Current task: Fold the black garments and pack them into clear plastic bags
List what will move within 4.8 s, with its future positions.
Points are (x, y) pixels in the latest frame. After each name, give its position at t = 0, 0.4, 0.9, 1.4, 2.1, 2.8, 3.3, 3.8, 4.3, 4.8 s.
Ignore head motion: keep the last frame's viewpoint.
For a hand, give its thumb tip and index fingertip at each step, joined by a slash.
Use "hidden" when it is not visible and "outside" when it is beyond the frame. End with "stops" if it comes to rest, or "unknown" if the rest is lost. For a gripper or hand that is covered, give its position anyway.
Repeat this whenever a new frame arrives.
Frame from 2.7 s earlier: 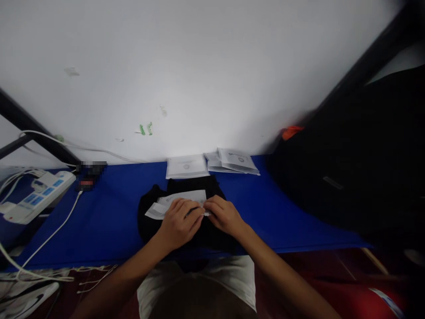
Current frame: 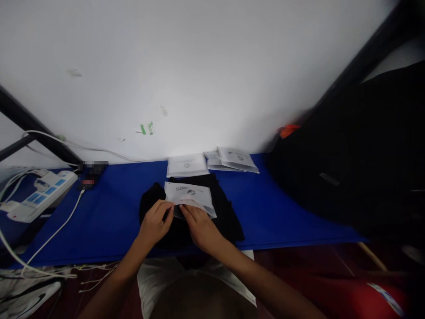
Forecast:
frosted plastic bag with logo: (190, 198) (189, 195) (183, 195) (184, 165) (187, 163) stops
black garment: hidden (190, 214) (192, 240) (207, 221) (203, 215) (196, 210) (197, 210) (197, 205) stops
left hand: (171, 209)/(176, 208) (177, 213)/(181, 211) (155, 208)/(171, 202) (170, 174)/(174, 169) (207, 224)/(208, 189) (173, 218)/(180, 208) (168, 210)/(171, 202) (173, 203)/(173, 204) (181, 217)/(179, 199) (169, 192)/(172, 189)
right hand: (192, 223)/(178, 206) (192, 207)/(185, 195) (194, 249)/(183, 227) (212, 220)/(198, 213) (212, 215)/(197, 208) (231, 208)/(215, 202) (232, 208)/(221, 198) (224, 198)/(216, 193) (217, 191)/(214, 183) (221, 186)/(218, 184)

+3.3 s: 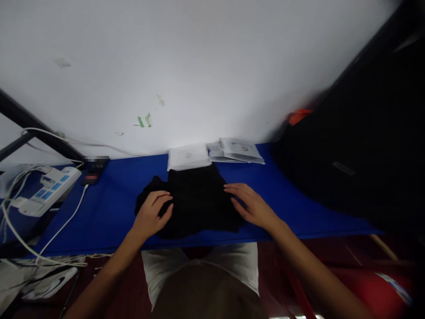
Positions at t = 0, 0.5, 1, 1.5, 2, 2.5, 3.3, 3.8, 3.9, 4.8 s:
frosted plastic bag with logo: (241, 149) (241, 149) (241, 149) (241, 149) (241, 149) (241, 149) (241, 149) (241, 146) (242, 148) (210, 171)
black garment: (199, 203) (199, 198) (197, 196) (197, 195) (190, 207) (190, 209) (192, 212) (194, 215) stops
left hand: (169, 203)/(172, 196) (174, 196)/(175, 197) (183, 210)/(180, 192) (170, 185)/(173, 183) (179, 204)/(179, 195) (176, 223)/(175, 218) (188, 219)/(186, 195) (188, 218)/(186, 195) (188, 218)/(185, 195) (186, 214)/(179, 188)
right hand: (235, 200)/(223, 191) (227, 191)/(219, 186) (220, 183)/(217, 175) (223, 178)/(221, 176) (212, 202)/(210, 195) (215, 217)/(215, 214) (201, 214)/(200, 193) (231, 164)/(229, 148) (231, 161)/(227, 149) (207, 181)/(195, 172)

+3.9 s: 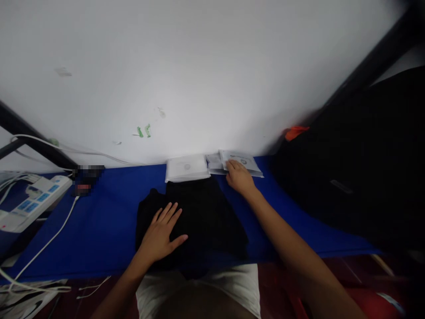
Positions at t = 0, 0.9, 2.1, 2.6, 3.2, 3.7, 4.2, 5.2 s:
frosted plastic bag with logo: (241, 161) (209, 187) (179, 216) (173, 217) (188, 211) (187, 205) (189, 212) (178, 214)
left hand: (185, 235)/(183, 209) (184, 231)/(176, 202) (179, 226)/(180, 221) (200, 228)/(205, 227) (172, 214)/(175, 213) (153, 206)/(154, 203) (166, 212)/(168, 210) (178, 227)/(182, 226)
right hand: (229, 174)/(226, 161) (206, 196)/(194, 186) (210, 219)/(201, 213) (207, 227)/(201, 227) (216, 212)/(208, 212) (222, 201)/(214, 196) (224, 209)/(215, 207) unknown

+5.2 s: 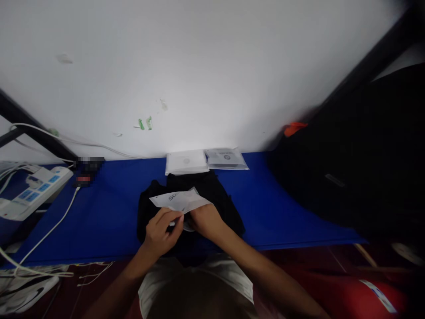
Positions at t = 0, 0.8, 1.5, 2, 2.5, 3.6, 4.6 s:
frosted plastic bag with logo: (181, 202) (181, 162) (189, 161) stops
black garment: hidden (207, 223) (214, 220) (216, 221) (217, 217) (210, 218) (194, 211)
left hand: (180, 215)/(183, 215) (165, 171)/(166, 172) (175, 170)/(175, 165) (176, 174)/(178, 172) (225, 231)/(221, 193) (219, 226)/(220, 205) (175, 214)/(181, 185)

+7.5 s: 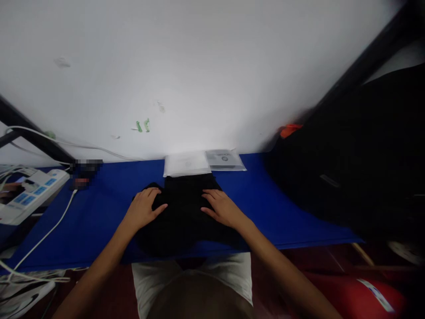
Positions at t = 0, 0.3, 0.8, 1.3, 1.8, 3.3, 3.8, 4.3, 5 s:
frosted plastic bag with logo: (224, 159) (224, 159) (224, 159) (224, 159) (224, 159) (190, 186) (188, 196) (180, 200) (187, 196)
frosted plastic bag with barcode sticker: hidden hidden hidden hidden hidden (157, 171) (147, 187) stops
black garment: (185, 211) (181, 214) (184, 222) (186, 220) (192, 220) (189, 237) stops
left hand: (164, 203)/(161, 194) (154, 213)/(151, 216) (169, 217)/(168, 205) (170, 224)/(164, 204) (185, 217)/(177, 198) (181, 217)/(180, 210) (183, 210)/(186, 212) (204, 219)/(205, 215) (179, 208)/(184, 208)
right hand: (202, 208)/(201, 198) (208, 213)/(210, 212) (202, 225)/(201, 212) (194, 228)/(197, 205) (207, 211)/(205, 197) (203, 191)/(193, 180) (212, 208)/(204, 202) (210, 220)/(203, 218) (218, 205)/(211, 207)

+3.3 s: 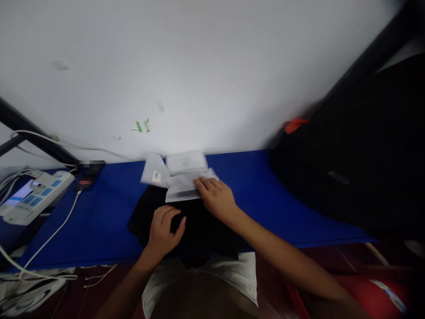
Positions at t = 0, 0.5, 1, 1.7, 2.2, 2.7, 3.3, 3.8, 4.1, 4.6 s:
frosted plastic bag with logo: (191, 185) (189, 195) (181, 199) (188, 195) (200, 194) (199, 196) (200, 193) (191, 168) (188, 163) (188, 163)
frosted plastic bag with barcode sticker: (155, 171) (146, 187) (146, 187) (146, 187) (146, 187) (146, 187) (146, 187) (146, 187) (146, 187) (152, 183)
black garment: hidden hidden hidden hidden hidden (198, 202) (196, 207) (203, 250) (207, 227) (214, 225)
left hand: (182, 217)/(182, 209) (184, 210)/(187, 212) (205, 219)/(207, 215) (180, 208)/(185, 207) (172, 209)/(173, 206) (180, 204)/(181, 204) (184, 207)/(188, 207) (174, 173)/(173, 174) (202, 199)/(199, 179) (155, 185)/(138, 175)
right hand: (204, 190)/(194, 179) (214, 207)/(206, 201) (211, 219)/(204, 218) (220, 205)/(213, 207) (233, 198)/(227, 199) (205, 225)/(186, 217) (199, 200)/(187, 196) (211, 260)/(191, 234) (212, 230)/(195, 223) (226, 224)/(203, 212)

